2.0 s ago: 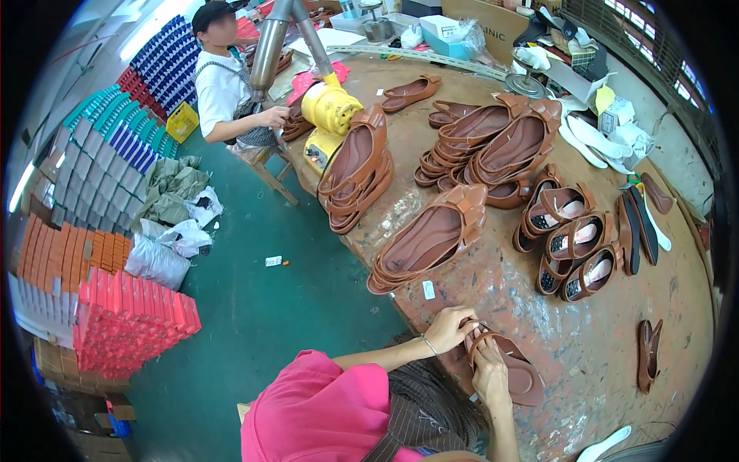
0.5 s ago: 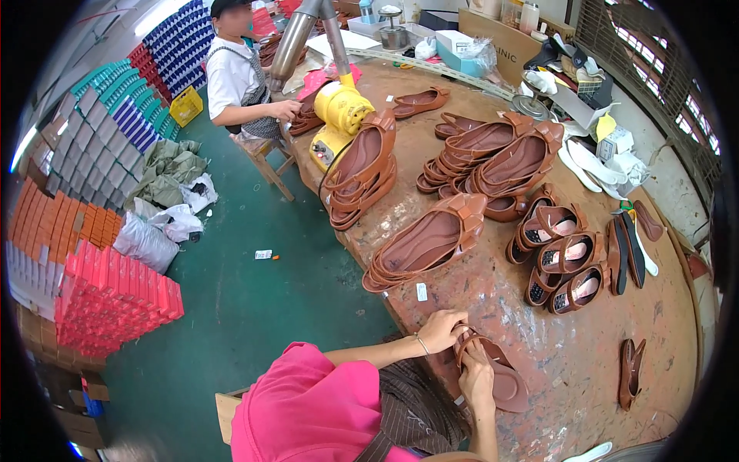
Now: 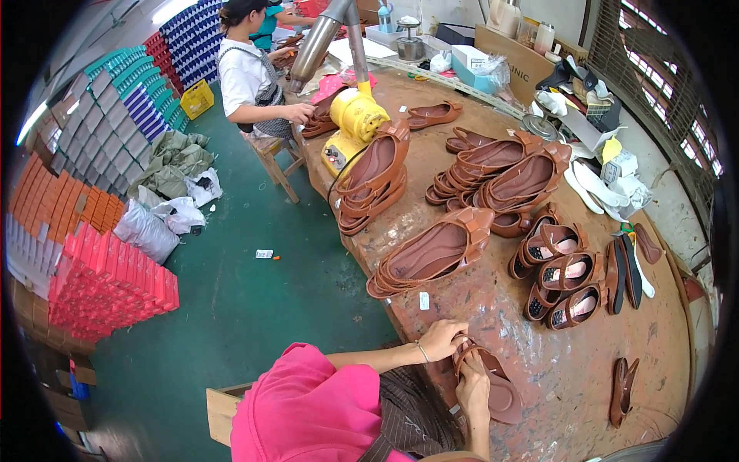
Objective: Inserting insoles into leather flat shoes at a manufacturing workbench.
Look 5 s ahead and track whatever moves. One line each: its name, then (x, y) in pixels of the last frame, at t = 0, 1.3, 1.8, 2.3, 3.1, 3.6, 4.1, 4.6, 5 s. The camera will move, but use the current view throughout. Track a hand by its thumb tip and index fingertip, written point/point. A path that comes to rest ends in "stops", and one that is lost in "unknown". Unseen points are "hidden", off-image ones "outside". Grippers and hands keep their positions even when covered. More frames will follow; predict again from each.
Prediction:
brown bow slingback shoe: (479, 367) (480, 371) (482, 370) (481, 371) (501, 373) (505, 373) stops
brown insole with white underside: (494, 389) (497, 390) (497, 390) (493, 390) (503, 374) (508, 373) (511, 370) (505, 374) (497, 382)
left hand: (465, 338)/(461, 334) (466, 339)/(463, 335) (467, 338)/(463, 334) (463, 338)/(461, 334) (452, 372)/(456, 364) (463, 370)/(461, 365) (463, 369)/(463, 366) (458, 398)/(459, 391) (451, 418)/(472, 404)
right hand: (464, 373)/(458, 359) (465, 372)/(458, 359) (465, 371)/(457, 357) (467, 378)/(464, 367) (529, 367)/(560, 358) (540, 368)/(568, 360) (546, 367)/(573, 355) (489, 400)/(497, 394) (485, 397)/(507, 374)

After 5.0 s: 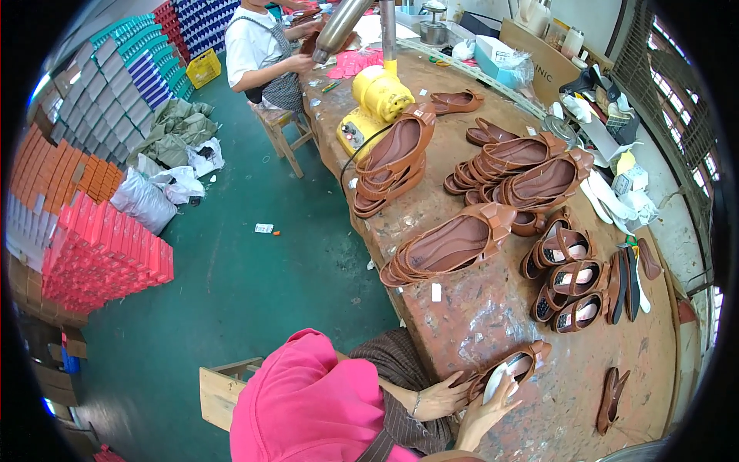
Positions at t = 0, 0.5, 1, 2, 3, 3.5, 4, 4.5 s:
brown bow slingback shoe: (508, 371) (507, 373) (507, 377) (506, 373) (438, 202) (427, 199) (409, 167) (409, 167)
brown insole with white underside: (499, 379) (505, 372) (508, 376) (495, 375) (425, 203) (415, 201) (409, 176) (409, 176)
stack of brown bow shoes: (447, 246) (447, 246) (447, 246) (447, 246) (447, 246) (430, 221) (424, 212) (424, 212)
brown insole with white underside: outside outside outside outside (554, 457) (552, 422) (549, 420) (530, 458)
brown bow slingback shoe: (580, 312) (580, 312) (580, 312) (580, 312) (580, 312) (580, 312) (580, 312) (569, 341)
left hand: (450, 411)/(471, 398) (450, 411)/(468, 401) (454, 409)/(475, 397) (457, 387)/(458, 383) (416, 217)/(418, 201) (404, 256)/(389, 229) (464, 270)/(471, 242) (541, 347)/(546, 343)
right hand: (486, 393)/(509, 372) (494, 380)/(519, 366) (504, 376)/(528, 362) (505, 375)/(515, 357) (550, 459)/(553, 456) (547, 426)/(553, 418) (555, 427)/(550, 412) outside/(533, 448)

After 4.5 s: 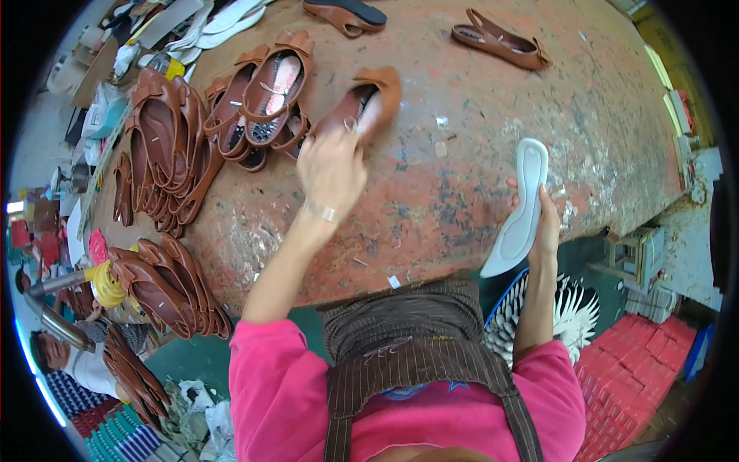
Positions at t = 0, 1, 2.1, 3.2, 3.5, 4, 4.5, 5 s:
brown insole with white underside: (521, 210) (364, 241) (358, 247) (374, 250) (363, 226) (366, 240) (365, 234) (218, 258)
brown bow slingback shoe: (358, 111) (339, 242) (341, 248) (372, 210) (375, 213) (375, 210) (372, 210) (214, 250)
left hand: (356, 153)/(353, 145) (311, 265)/(296, 251) (308, 251)/(304, 252) (408, 292)/(396, 265) (406, 289)/(400, 263) (405, 288)/(401, 259) (412, 274)/(390, 240) (259, 284)/(231, 265)
right hand: (540, 186)/(518, 174) (339, 263)/(326, 251) (341, 267)/(325, 256) (388, 263)/(374, 238) (384, 222)/(371, 201) (376, 213)/(370, 172) (364, 209)/(361, 191) (356, 51)/outside

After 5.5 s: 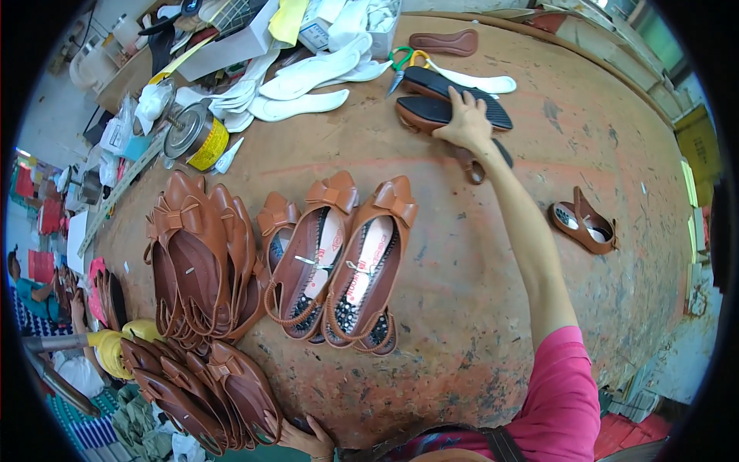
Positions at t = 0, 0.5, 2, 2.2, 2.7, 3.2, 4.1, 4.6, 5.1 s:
brown bow shoe with black sole: (445, 125) (459, 118) (472, 228) stops
brown bow shoe with black sole: (457, 96) (464, 92) (443, 271) stops
white insole: (476, 81) (476, 81) (489, 89) (506, 120) (522, 134) (522, 134) hidden hidden hidden
brown square-toed insole: (445, 43) (445, 43) (445, 43) (445, 43) (460, 47) (366, 90) (472, 158) (538, 209) hidden
bunch of brown and white insoles: (309, 83) (309, 83) (309, 83) (309, 83) (309, 83) (312, 89) (384, 75) (523, 149) (556, 340)
square-toed brown insole with white underside: hidden hidden hidden hidden hidden hidden (353, 107) (493, 133) (587, 308)
right hand: (436, 139)/(452, 85) (467, 123)/(467, 99) (438, 68)/(451, 52) (473, 116)/(478, 106) (455, 57)/(457, 46) (330, 93)/(337, 50) (414, 112)/(406, 80) (520, 161)/(532, 152) (575, 318)/(585, 302)

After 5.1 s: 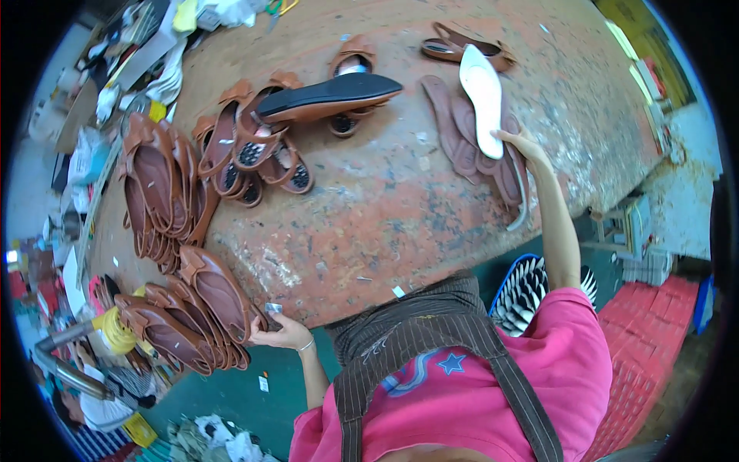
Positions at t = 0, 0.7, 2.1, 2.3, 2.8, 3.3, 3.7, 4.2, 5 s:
brown bow slingback shoe: (263, 125) (263, 125) (261, 122) (311, 168) (361, 260) (361, 257) (368, 259) (362, 255) (388, 226)
brown bow shoe with black sole: (329, 98) (338, 85) (336, 192) stops
pointed brown insole with white underside: (517, 185) (561, 207) (473, 222) (479, 236) (393, 257) (383, 256) (384, 257) (376, 250) (385, 242)
left hand: (272, 310)/(256, 314) (304, 96)/(303, 77) (257, 139)/(253, 131) (298, 208)/(286, 204) (316, 299)/(301, 288) (327, 289)/(316, 284) (323, 278)/(320, 286) (318, 279)/(318, 288) (425, 298)/(417, 273)
right hand: (496, 130)/(508, 123) (579, 184)/(559, 177) (484, 208)/(467, 194) (499, 213)/(475, 198) (383, 277)/(371, 269) (355, 281)/(343, 274) (358, 288)/(339, 281) (381, 277)/(364, 269) (404, 243)/(382, 220)

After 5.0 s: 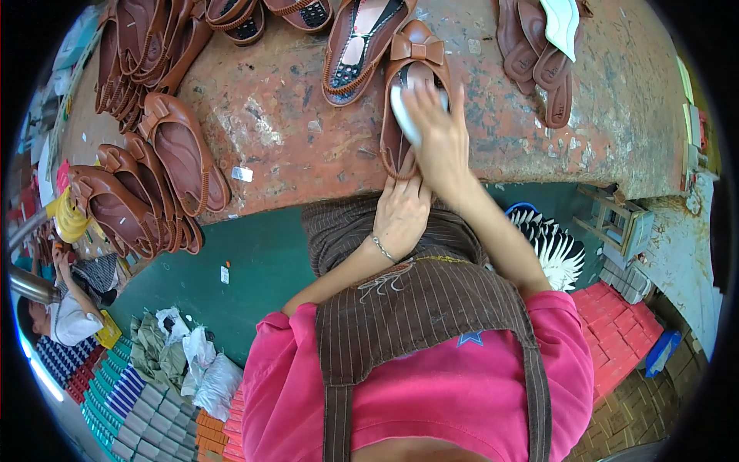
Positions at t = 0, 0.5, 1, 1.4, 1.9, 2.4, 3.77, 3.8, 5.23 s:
brown bow slingback shoe: (413, 102) (414, 104) (422, 102) (428, 101) (407, 115) (164, 141) (172, 152) stops
brown bow shoe with black sole: (364, 44) (364, 44) (364, 44) (364, 44) (364, 44) (364, 44) (357, 142) (358, 143) (377, 114)
pointed brown insole with white underside: (406, 115) (405, 129) (417, 129) (426, 124) (406, 129) (167, 151) (172, 163) stops
square-toed brown insole with white underside: (560, 25) (560, 25) (560, 25) (560, 25) (551, 8) (616, 23) (376, 142) (377, 142) (377, 113)
left hand: (430, 202)/(429, 170) (429, 195)/(431, 166) (428, 191)/(430, 153) (442, 204)/(441, 166) (374, 142)/(367, 131) (165, 170)/(157, 164) (311, 183)/(287, 162) (311, 180)/(287, 160) (382, 203)/(373, 209)
right hand: (428, 125)/(412, 88) (413, 92)/(414, 71) (416, 83)/(417, 67) (425, 90)/(421, 64) (536, 18)/(562, 26) (616, 35)/(628, 10) (348, 169)/(334, 154) (346, 169)/(332, 154) (383, 86)/(388, 57)

